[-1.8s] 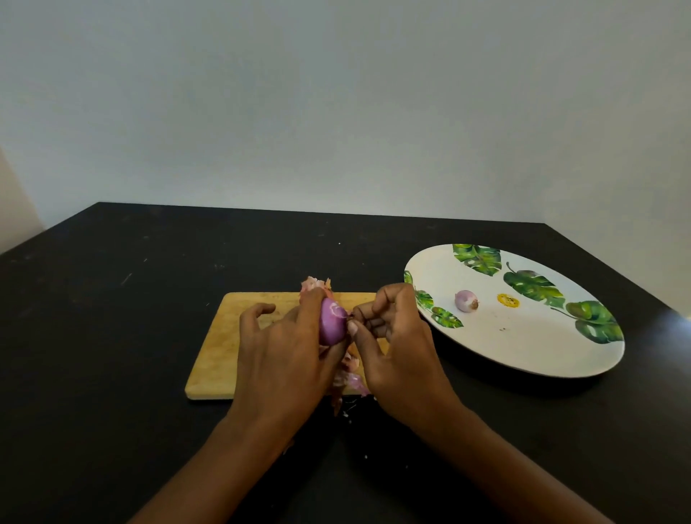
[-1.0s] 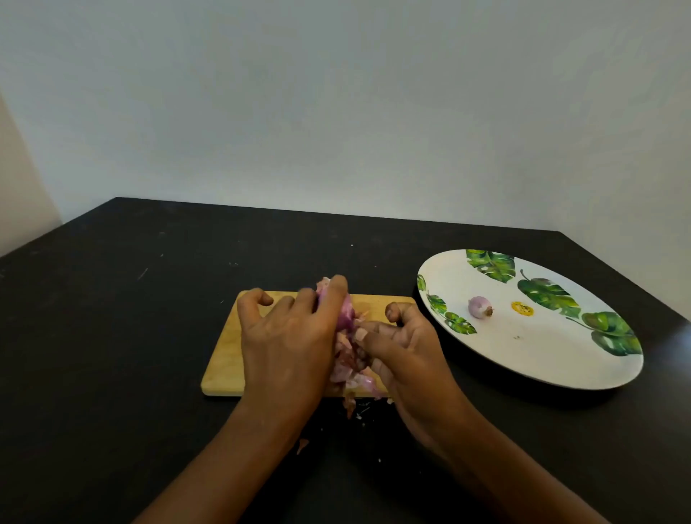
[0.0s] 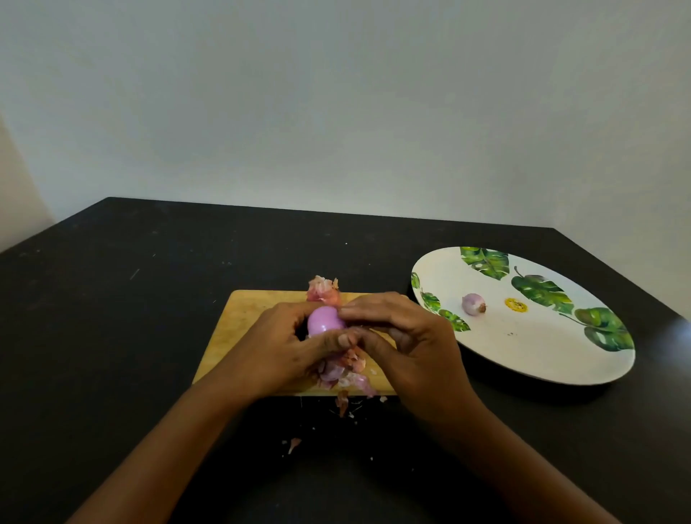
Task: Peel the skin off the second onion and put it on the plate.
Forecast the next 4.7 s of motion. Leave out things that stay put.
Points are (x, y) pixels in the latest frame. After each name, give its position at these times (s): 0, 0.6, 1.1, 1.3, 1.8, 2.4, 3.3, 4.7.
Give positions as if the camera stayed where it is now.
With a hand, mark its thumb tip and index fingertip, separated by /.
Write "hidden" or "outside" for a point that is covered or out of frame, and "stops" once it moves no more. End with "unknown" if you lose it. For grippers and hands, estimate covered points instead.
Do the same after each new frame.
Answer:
large purple onion: (326, 325) (348, 324) (331, 313) (330, 314) (344, 326) (340, 329) (331, 334) (329, 311)
left hand: (366, 339)/(355, 332) (375, 360)/(371, 292) (362, 343)/(352, 288) (348, 345)/(338, 282) (338, 357)/(338, 303) (370, 347)/(356, 314) (359, 358)/(345, 301) (345, 347)/(349, 290)
right hand: (350, 327)/(340, 305) (383, 300)/(397, 291) (342, 326)/(350, 284) (345, 324)/(362, 281) (347, 344)/(373, 286) (357, 340)/(386, 304) (345, 335)/(349, 288) (369, 302)/(364, 289)

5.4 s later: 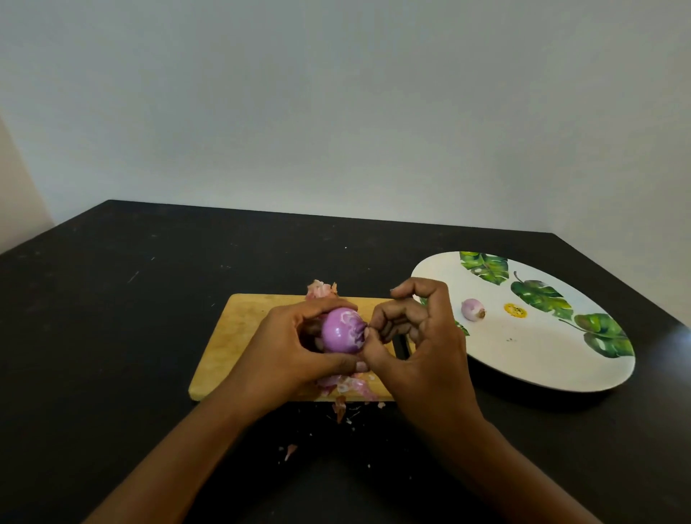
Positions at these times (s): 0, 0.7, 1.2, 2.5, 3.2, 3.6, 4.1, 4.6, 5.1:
large purple onion: (342, 331) (326, 314) (335, 331) (330, 339) (333, 341) (338, 328) (332, 314) (345, 324) (343, 322)
left hand: (369, 367)/(361, 302) (353, 339)/(343, 289) (349, 356)/(366, 302) (338, 360)/(368, 318) (349, 362)/(365, 305) (365, 352)/(359, 299) (361, 341)/(341, 290) (370, 349)/(350, 291) (365, 345)/(352, 289)
right hand: (355, 337)/(385, 299) (369, 317)/(371, 304) (353, 331)/(348, 306) (342, 350)/(347, 283) (340, 350)/(342, 301) (366, 336)/(378, 300) (372, 314)/(374, 298) (358, 327)/(352, 303) (363, 313)/(357, 294)

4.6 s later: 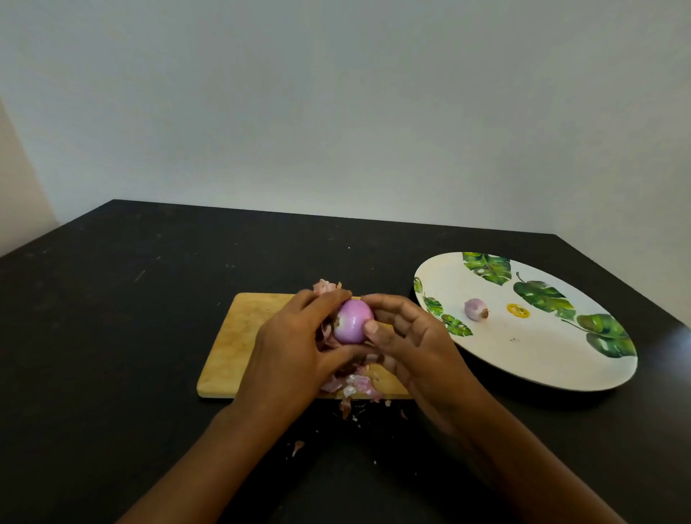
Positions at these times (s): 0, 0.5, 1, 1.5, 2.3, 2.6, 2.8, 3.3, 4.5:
large purple onion: (352, 322) (349, 321) (353, 335) (352, 323) (354, 336) (351, 333) (348, 329) (348, 326) (349, 342)
left hand: (377, 346)/(356, 290) (371, 343)/(359, 288) (370, 365)/(363, 303) (375, 349)/(360, 291) (370, 362)/(367, 299) (363, 360)/(357, 301) (373, 354)/(354, 292) (370, 354)/(359, 291) (367, 377)/(372, 309)
right hand: (364, 325)/(358, 301) (370, 311)/(364, 293) (363, 329)/(361, 323) (392, 314)/(392, 309) (364, 338)/(384, 298) (363, 337)/(380, 312) (373, 329)/(389, 301) (363, 329)/(369, 296) (360, 347)/(365, 304)

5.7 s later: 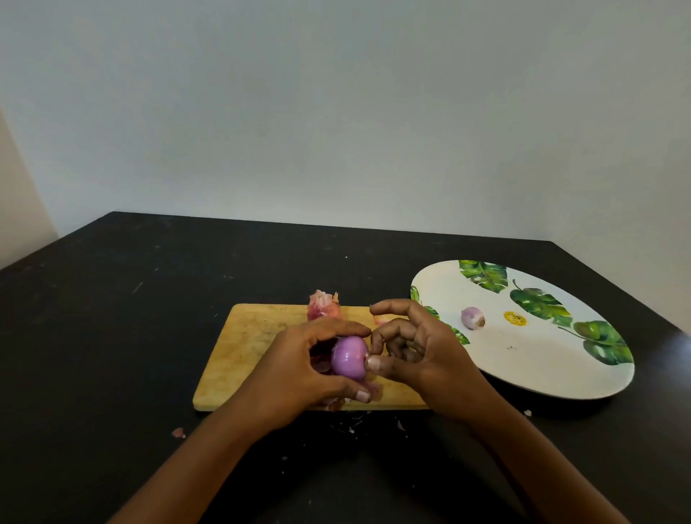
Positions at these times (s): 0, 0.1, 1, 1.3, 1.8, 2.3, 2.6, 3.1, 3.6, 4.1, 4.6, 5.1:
large purple onion: (350, 358) (350, 357) (349, 348) (349, 351) (350, 349) (351, 350) (348, 349) (347, 347) (343, 330) (343, 333) (346, 335) (344, 329)
left hand: (372, 394)/(375, 327) (371, 394)/(374, 328) (374, 384)/(368, 311) (372, 388)/(367, 308) (369, 385)/(363, 302) (369, 389)/(363, 298) (366, 400)/(359, 292) (363, 388)/(351, 287) (363, 370)/(342, 278) (360, 371)/(344, 284) (365, 373)/(346, 282) (365, 367)/(339, 279)
right hand: (360, 361)/(368, 325) (361, 361)/(369, 336) (362, 364)/(363, 317) (360, 361)/(358, 315) (356, 352)/(364, 300) (356, 352)/(361, 310) (354, 345)/(369, 295) (360, 354)/(360, 314) (363, 345)/(378, 292) (357, 349)/(379, 299) (358, 348)/(373, 317) (370, 332)/(382, 303)

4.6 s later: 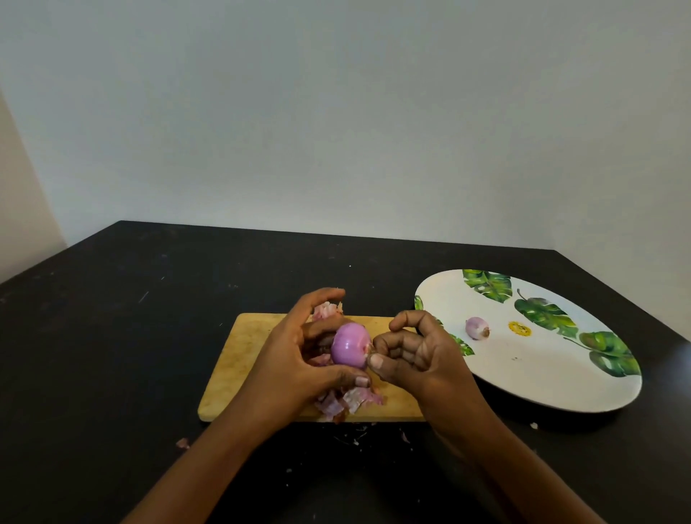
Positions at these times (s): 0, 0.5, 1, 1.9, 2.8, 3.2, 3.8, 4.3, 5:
large purple onion: (351, 346) (349, 340) (353, 352) (348, 346) (349, 339) (351, 336) (354, 339) (352, 360) (351, 343)
left hand: (369, 384)/(351, 293) (370, 379)/(343, 290) (371, 391)/(353, 296) (369, 379)/(346, 291) (370, 372)/(344, 289) (372, 365)/(342, 287) (369, 366)/(347, 296) (371, 380)/(353, 305) (373, 380)/(343, 291)
right hand: (362, 359)/(378, 328) (374, 343)/(387, 314) (367, 364)/(378, 319) (371, 352)/(380, 323) (383, 341)/(393, 311) (381, 346)/(384, 306) (372, 346)/(378, 303) (365, 376)/(375, 292) (392, 337)/(396, 305)

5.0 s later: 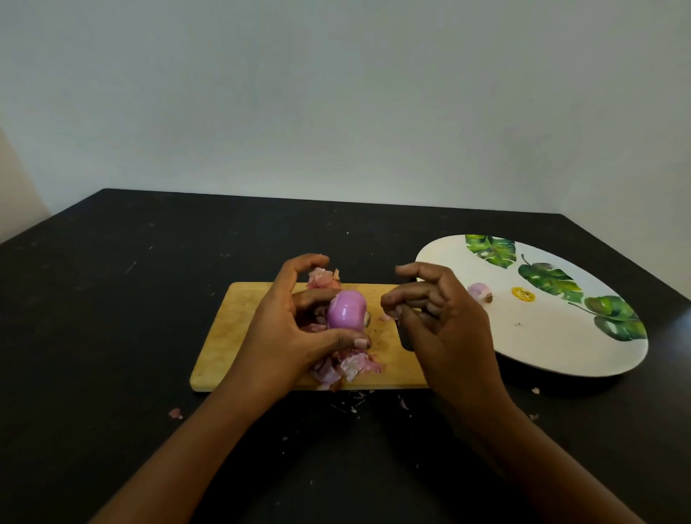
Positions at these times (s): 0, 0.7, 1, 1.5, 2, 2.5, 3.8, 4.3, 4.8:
large purple onion: (347, 311) (344, 314) (347, 323) (351, 344) (350, 336) (349, 325) (344, 316) (347, 327) (350, 314)
left hand: (370, 349)/(337, 256) (377, 343)/(342, 263) (370, 366)/(351, 262) (366, 383)/(358, 259) (377, 371)/(345, 248) (381, 355)/(347, 250) (385, 346)/(338, 248) (388, 356)/(354, 249) (386, 344)/(329, 246)
right hand: (391, 304)/(395, 270) (367, 325)/(367, 282) (362, 324)/(373, 269) (356, 338)/(363, 280) (357, 339)/(370, 306) (355, 323)/(388, 272) (361, 314)/(393, 273) (355, 324)/(386, 259) (386, 303)/(423, 249)

